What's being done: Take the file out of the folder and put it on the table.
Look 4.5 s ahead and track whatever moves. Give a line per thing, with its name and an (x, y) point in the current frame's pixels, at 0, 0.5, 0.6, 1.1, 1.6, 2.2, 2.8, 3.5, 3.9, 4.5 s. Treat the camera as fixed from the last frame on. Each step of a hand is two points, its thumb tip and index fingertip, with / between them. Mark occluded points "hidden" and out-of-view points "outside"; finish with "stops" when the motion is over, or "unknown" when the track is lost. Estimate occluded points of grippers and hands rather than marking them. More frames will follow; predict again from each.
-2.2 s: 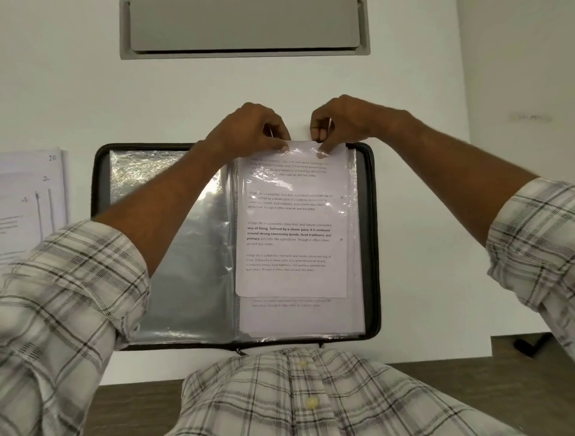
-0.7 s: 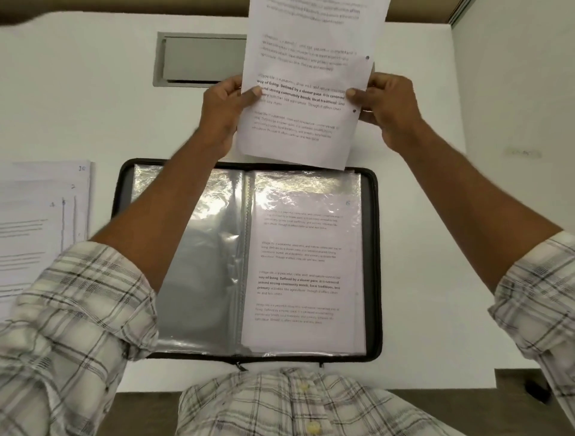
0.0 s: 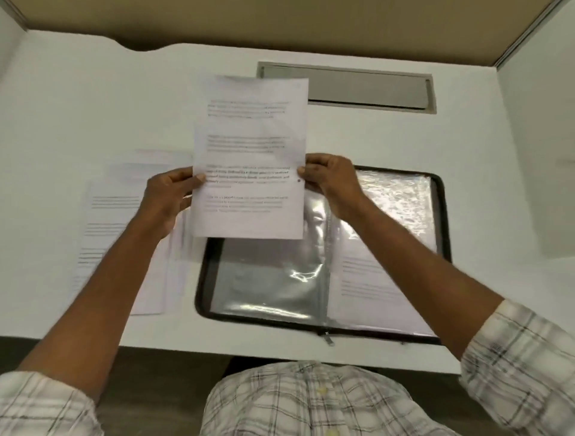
printed paper sheet: (251, 160) (139, 221) (136, 225) stops
printed paper sheet: (382, 265) (382, 265) (382, 265) (382, 265) (382, 265) (382, 265) (382, 265) (382, 265) (382, 253) (388, 217)
left hand: (205, 179)/(206, 171) (81, 242)/(77, 228) (80, 246)/(75, 231) (160, 239)/(149, 216) (330, 255)/(325, 247) (329, 220)/(324, 194) (396, 254)/(375, 219) (400, 281)/(379, 239) (400, 280)/(380, 238) (402, 282)/(382, 244)
right hand: (299, 173)/(298, 164) (175, 238)/(176, 223) (172, 239)/(172, 224) (304, 243)/(316, 228) (368, 287)/(410, 249) (285, 285)/(276, 267) (417, 248)/(409, 238) (383, 187)/(378, 178) (380, 182)/(375, 180) (386, 162)/(384, 154)

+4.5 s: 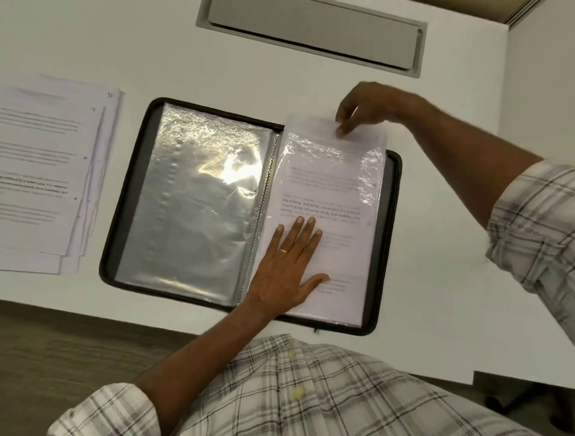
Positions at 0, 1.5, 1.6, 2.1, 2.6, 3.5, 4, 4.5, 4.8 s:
printed paper sheet: (331, 198) (353, 49) (355, 27) (225, 53) (52, 170) (36, 183) stops
black zip folder with plastic sleeves: (257, 214) (257, 214) (257, 214) (257, 214) (257, 214) (257, 214) (250, 237) (254, 230) (258, 222)
left hand: (326, 271)/(313, 228) (303, 60)/(302, 58) (297, 42)/(294, 38) (151, 60)/(154, 54) outside (159, 239)/(168, 211) (196, 230)/(211, 216) (168, 194)/(105, 122) (213, 197)/(208, 159)
right hand: (339, 132)/(342, 122) (411, 42)/(410, 39) (415, 23)/(415, 17) (291, 38)/(296, 24) (85, 163)/(89, 155) (290, 256)/(313, 245) (249, 270)/(320, 230) (176, 276)/(177, 236) (317, 261)/(320, 241)

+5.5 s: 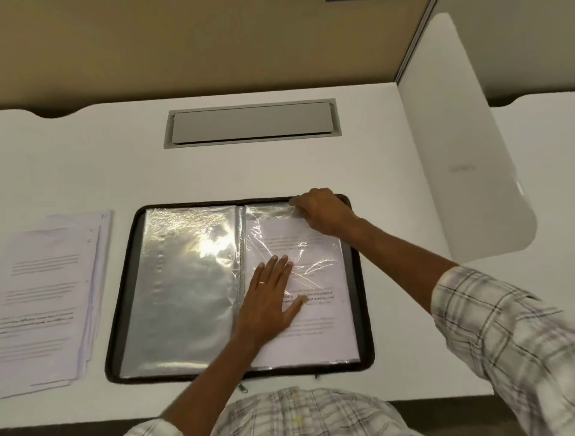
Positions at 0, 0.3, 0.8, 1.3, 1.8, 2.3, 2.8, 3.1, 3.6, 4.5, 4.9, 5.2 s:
printed paper sheet: (301, 288) (301, 288) (298, 287) (300, 260) (290, 204) (286, 174) (264, 116) (210, 169) (94, 276) (57, 302) stops
black zip folder with plastic sleeves: (241, 286) (241, 286) (241, 286) (241, 286) (241, 286) (241, 286) (241, 286) (241, 286) (241, 286) (241, 286) (244, 287) (233, 297)
left hand: (304, 295)/(289, 262) (302, 293)/(286, 263) (302, 294)/(286, 259) (298, 300)/(281, 262) (252, 181)/(235, 168) (245, 156)/(243, 151) (226, 150)/(226, 144) (158, 204)/(162, 198) (18, 300)/(22, 292) (105, 329)/(104, 305) (210, 339)/(211, 326) (168, 297)/(186, 283)
right hand: (301, 211)/(294, 205) (292, 197)/(287, 195) (296, 211)/(286, 214) (295, 199)/(294, 193) (294, 147)/(296, 144) (319, 166)/(322, 163) (310, 108)/(308, 99) (253, 165)/(252, 149) (124, 274)/(119, 258) (242, 308)/(254, 286) (287, 338)/(299, 299) (197, 374)/(235, 301)

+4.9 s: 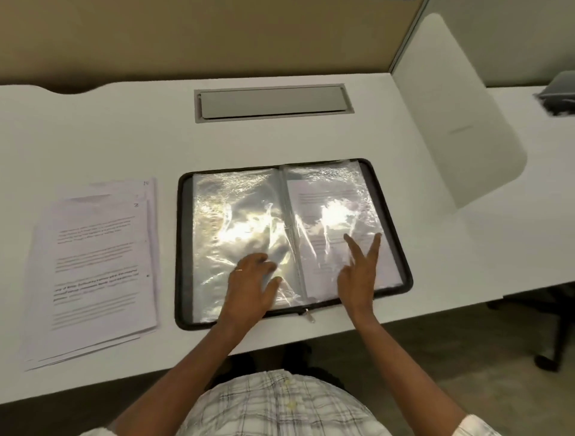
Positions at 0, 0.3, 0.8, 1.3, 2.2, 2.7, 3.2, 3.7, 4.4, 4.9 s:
printed paper sheet: (341, 236) (341, 236) (341, 236) (341, 236) (338, 233) (329, 197) (320, 159) (316, 131) (295, 112) (161, 236)
left hand: (277, 278)/(275, 269) (260, 226)/(256, 226) (312, 225)/(300, 211) (339, 238)/(321, 213) (334, 236)/(315, 214) (344, 231)/(323, 208) (290, 146)/(282, 145) (285, 130)/(281, 129) (258, 125)/(256, 122) (106, 251)/(99, 247)
right hand: (345, 270)/(355, 233) (294, 287)/(312, 230) (292, 292)/(279, 273) (377, 228)/(371, 217) (325, 172)/(317, 174) (323, 155)/(318, 151) (328, 108)/(325, 101) (344, 120)/(345, 119) (329, 120)/(326, 117) (201, 227)/(199, 222)

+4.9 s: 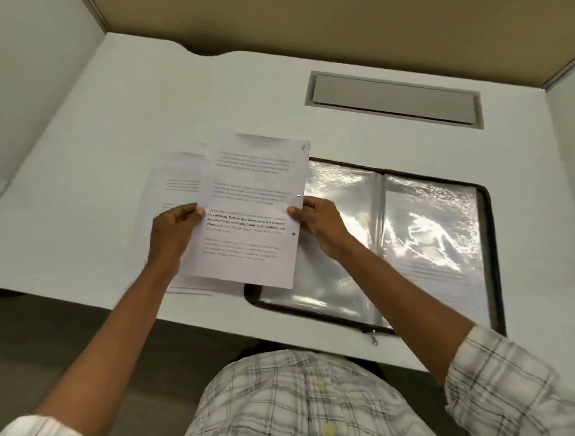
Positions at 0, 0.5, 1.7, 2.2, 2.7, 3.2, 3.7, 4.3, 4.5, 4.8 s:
printed paper sheet: (249, 209) (190, 228) (178, 227) stops
black zip folder with plastic sleeves: (379, 247) (379, 247) (387, 258) (365, 252) (376, 246) stops
left hand: (204, 210)/(199, 204) (150, 237)/(136, 215) (341, 229)/(316, 206) (282, 249)/(281, 217) (407, 256)/(404, 231) (425, 249)/(424, 236) (431, 255)/(426, 239) (430, 281)/(427, 261) stops
right hand: (290, 213)/(288, 206) (235, 221)/(236, 213) (329, 309)/(332, 263) (419, 286)/(422, 265) (448, 250)/(445, 238) (436, 213)/(426, 197) (442, 183)/(432, 188) (427, 178)/(430, 190) (432, 186)/(424, 190) (437, 210)/(432, 206)

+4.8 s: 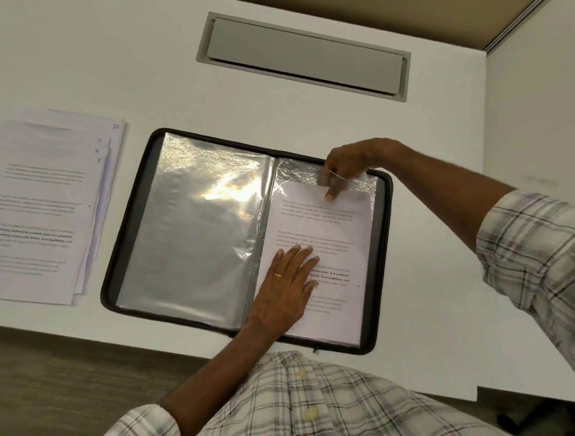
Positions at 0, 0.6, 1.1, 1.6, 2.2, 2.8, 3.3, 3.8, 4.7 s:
printed paper sheet: (317, 261) (329, 162) (338, 128) (349, 41) (151, 192) (31, 225) (23, 222) stops
black zip folder with plastic sleeves: (256, 241) (256, 241) (256, 241) (256, 241) (256, 241) (256, 241) (256, 241) (254, 260) (265, 243)
left hand: (313, 280)/(312, 256) (299, 179)/(279, 156) (299, 106)/(296, 108) (278, 29)/(280, 30) (78, 175)/(75, 164) outside (175, 270)/(180, 246) (239, 258)/(247, 252) (159, 214)/(141, 185)
right hand: (328, 202)/(327, 196) (351, 101)/(350, 96) (376, 102)/(384, 91) (422, 24)/(431, 8) (199, 186)/(204, 176) (59, 224)/(77, 205) (298, 282)/(318, 261) (263, 296)/(315, 259) (297, 285)/(307, 260)

